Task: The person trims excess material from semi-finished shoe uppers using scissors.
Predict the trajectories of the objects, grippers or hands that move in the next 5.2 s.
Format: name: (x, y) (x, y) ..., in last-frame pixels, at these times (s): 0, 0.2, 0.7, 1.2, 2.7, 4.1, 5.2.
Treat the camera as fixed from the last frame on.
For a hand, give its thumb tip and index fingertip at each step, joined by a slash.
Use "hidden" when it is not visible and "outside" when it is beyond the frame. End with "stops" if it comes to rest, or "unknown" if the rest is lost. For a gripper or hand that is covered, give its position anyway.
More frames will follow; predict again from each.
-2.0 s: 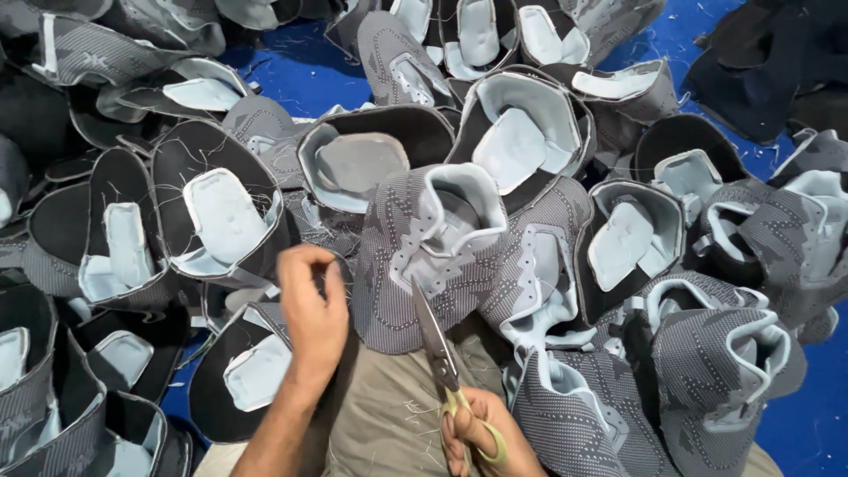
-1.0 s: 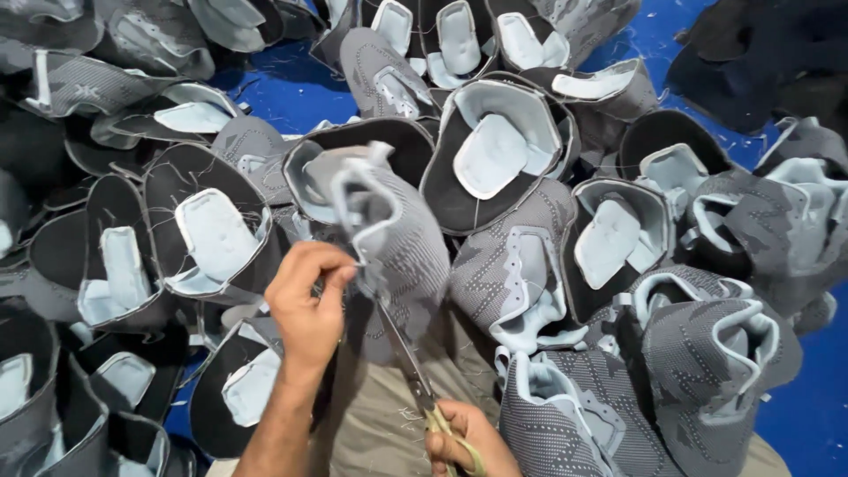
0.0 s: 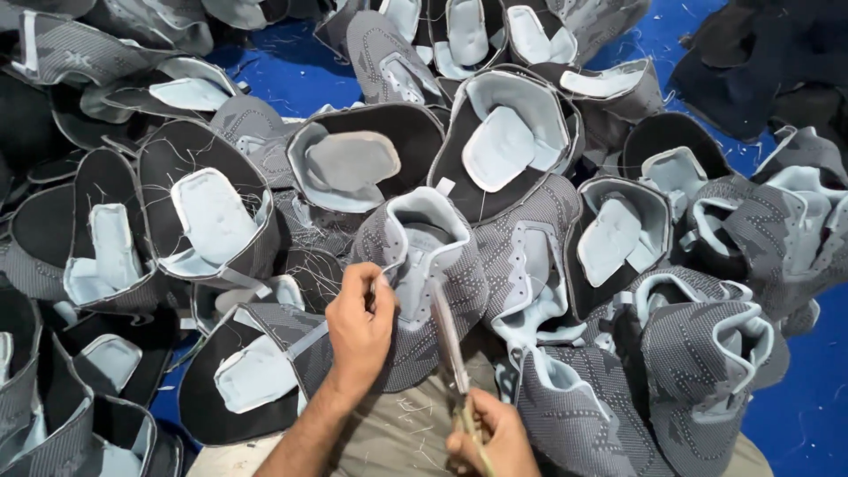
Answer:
scissors with yellowish handles: (458, 382) (442, 391) (494, 385) (505, 361) (486, 353) (486, 385) (497, 357)
gray knit shoe upper: (417, 285) (418, 285) (418, 292) (416, 254) (437, 254) (410, 263) hidden
left hand: (385, 281)/(382, 278) (379, 280)/(380, 277) (373, 308)/(353, 282) (410, 341)/(419, 312) (367, 323)/(383, 309) (373, 235)/(354, 211) (238, 283)/(247, 224)
right hand: (446, 438)/(451, 419) (432, 451)/(455, 433) (479, 446)/(470, 417) (473, 395)/(473, 392) (472, 395)/(465, 401) (457, 422)/(465, 410) (468, 390)/(469, 395)

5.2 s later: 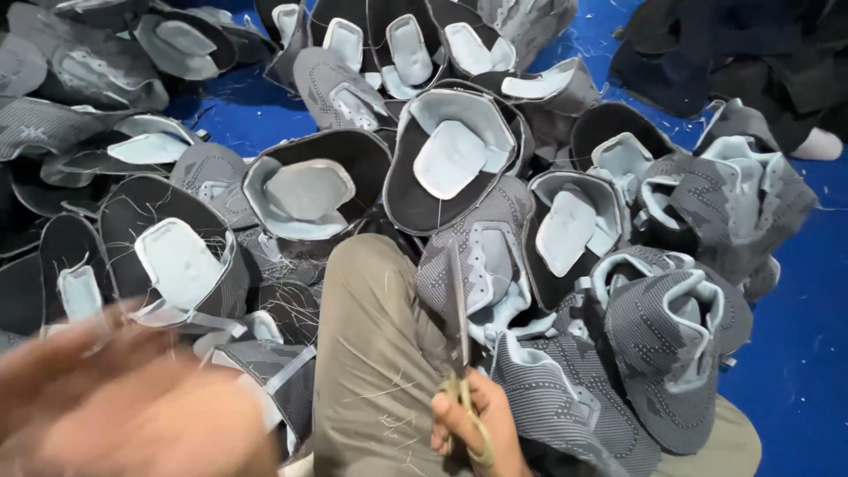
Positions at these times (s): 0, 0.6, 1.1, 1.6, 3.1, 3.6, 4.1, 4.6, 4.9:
scissors with yellowish handles: (464, 360) (462, 366) (463, 378) (464, 366) (421, 370) (406, 359) (428, 363) (446, 366) (443, 332)
gray knit shoe upper: (450, 156) (452, 186) (432, 189) (430, 202) (399, 250) (400, 252) (395, 247) (398, 254) (397, 254)
left hand: (156, 332)/(168, 273) (385, 251)/(382, 238) (382, 260)/(383, 228) (355, 280)/(360, 258) (369, 274)/(364, 274) (351, 260)/(348, 264) (353, 259)/(341, 230) (423, 240)/(415, 236) (401, 229)/(395, 233)
right hand: (438, 398)/(442, 403) (444, 404)/(444, 412) (515, 414)/(453, 441) (507, 387)/(442, 414) (452, 392)/(430, 431) (437, 376)/(418, 415) unknown

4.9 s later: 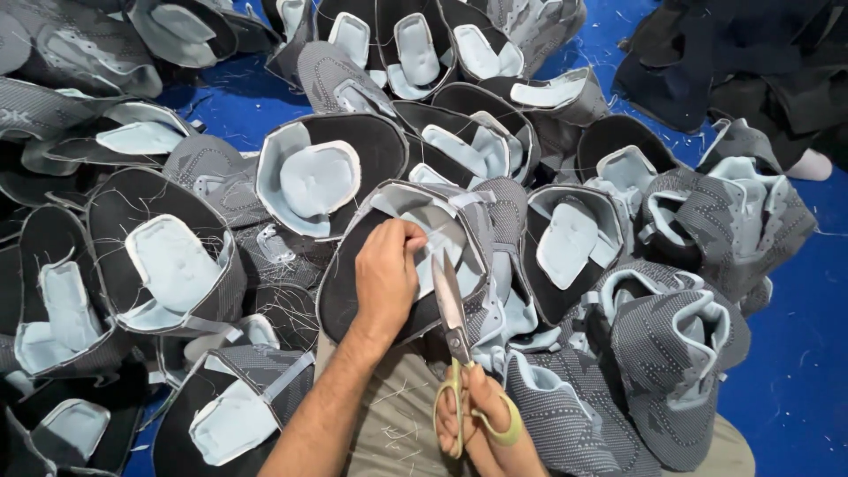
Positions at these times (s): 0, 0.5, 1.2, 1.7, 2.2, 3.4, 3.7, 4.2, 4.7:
scissors with yellowish handles: (457, 344) (449, 358) (447, 350) (444, 348) (454, 361) (455, 354) (450, 344) (447, 346) (474, 378)
left hand: (419, 236)/(413, 240) (420, 238)/(410, 242) (403, 239)/(400, 240) (361, 233)/(351, 232) (429, 261)/(426, 252) (417, 263)/(409, 257) (418, 264)/(409, 258) (414, 261)/(403, 257) (350, 263)/(347, 256)
right hand: (479, 368)/(452, 402) (476, 377)/(447, 403) (467, 379)/(451, 413) (461, 375)/(449, 409) (467, 395)/(454, 425) (481, 378)/(451, 406) (471, 367)/(453, 400) (473, 364)/(451, 396) (487, 418)/(469, 432)

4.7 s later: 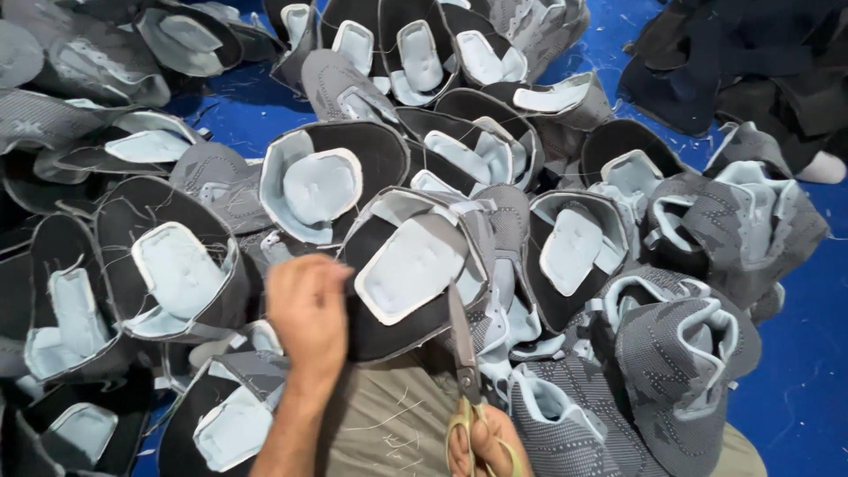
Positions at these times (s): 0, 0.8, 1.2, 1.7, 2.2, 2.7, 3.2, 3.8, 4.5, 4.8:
scissors with yellowish handles: (468, 380) (436, 380) (434, 391) (415, 386) (427, 382) (441, 378) (449, 377) (426, 378) (460, 391) (453, 392)
gray knit shoe upper: (411, 272) (391, 243) (389, 244) (391, 240) (392, 242) (389, 239) (400, 235) (378, 261) (389, 230) (365, 284)
left hand: (342, 267)/(339, 260) (372, 324)/(365, 287) (381, 294)/(372, 288) (372, 289)/(365, 293) (374, 280)/(372, 273) (315, 285)/(295, 262) (351, 208)/(334, 202) (257, 262)/(212, 235) (365, 324)/(358, 273) (320, 310)/(316, 290)
right hand: (481, 420)/(463, 435) (435, 421)/(437, 438) (438, 436)/(437, 452) (446, 429)/(427, 448) (470, 413)/(419, 421) (471, 423)/(434, 430) (461, 429)/(442, 435) (418, 416)/(425, 437) (446, 433)/(444, 443) (438, 443)/(433, 443)

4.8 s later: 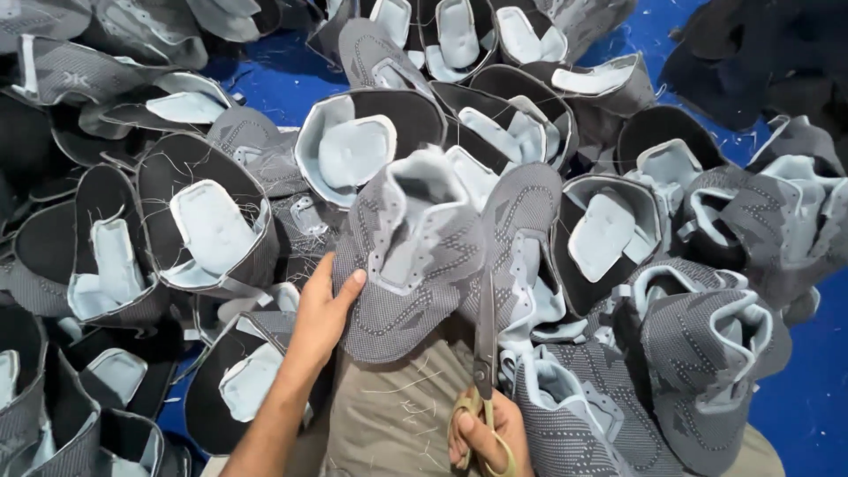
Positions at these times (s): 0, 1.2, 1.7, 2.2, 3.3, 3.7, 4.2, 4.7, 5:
scissors with yellowish handles: (484, 371) (437, 377) (427, 370) (421, 365) (513, 331) (543, 251) (545, 291) (523, 307) (523, 297)
gray knit shoe upper: (408, 254) (418, 255) (420, 255) (420, 255) (397, 241) (418, 259) (426, 285) (402, 299) (413, 307)
left hand: (363, 274)/(359, 255) (371, 291)/(362, 277) (374, 291)/(365, 283) (374, 289)/(366, 285) (401, 357)/(424, 323) (426, 358)/(426, 332) (379, 292)/(356, 255) (339, 304)/(330, 269) (361, 294)/(353, 255)
right hand: (465, 418)/(459, 418) (474, 415)/(451, 442) (452, 399)/(443, 436) (444, 395)/(441, 428) (481, 359)/(485, 354) (503, 291)/(530, 299) (520, 336)/(572, 341) (500, 344)/(549, 349) (511, 345)/(550, 330)

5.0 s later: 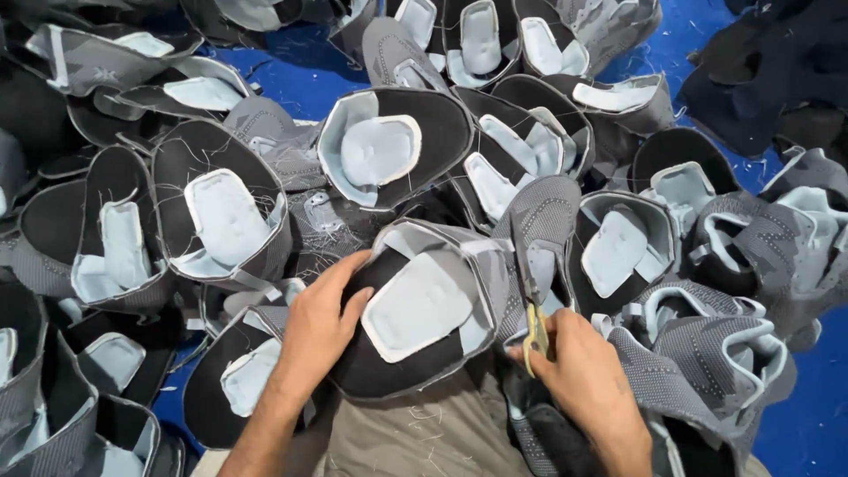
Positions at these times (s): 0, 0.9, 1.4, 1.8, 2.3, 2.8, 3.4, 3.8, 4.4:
scissors with yellowish handles: (531, 302) hidden hidden hidden hidden (550, 339) stops
gray knit shoe upper: (421, 307) (424, 295) (414, 294) (412, 289) (412, 296) (420, 317) (430, 327) (424, 350) (398, 265)
left hand: (369, 291)/(364, 251) (405, 247)/(391, 242) (404, 248)/(399, 232) (394, 239)/(389, 237) (396, 238)/(388, 242) (413, 250)/(401, 233) (395, 261)/(390, 250) (391, 266)/(386, 260) (322, 255)/(309, 240)
right hand: (515, 350)/(555, 337) (478, 253)/(473, 229) (434, 232)/(408, 208) (432, 229)/(411, 224) (439, 231)/(422, 217) (428, 251)/(434, 236) (450, 256)/(450, 240) (451, 278)/(451, 261) (542, 265)/(538, 236)

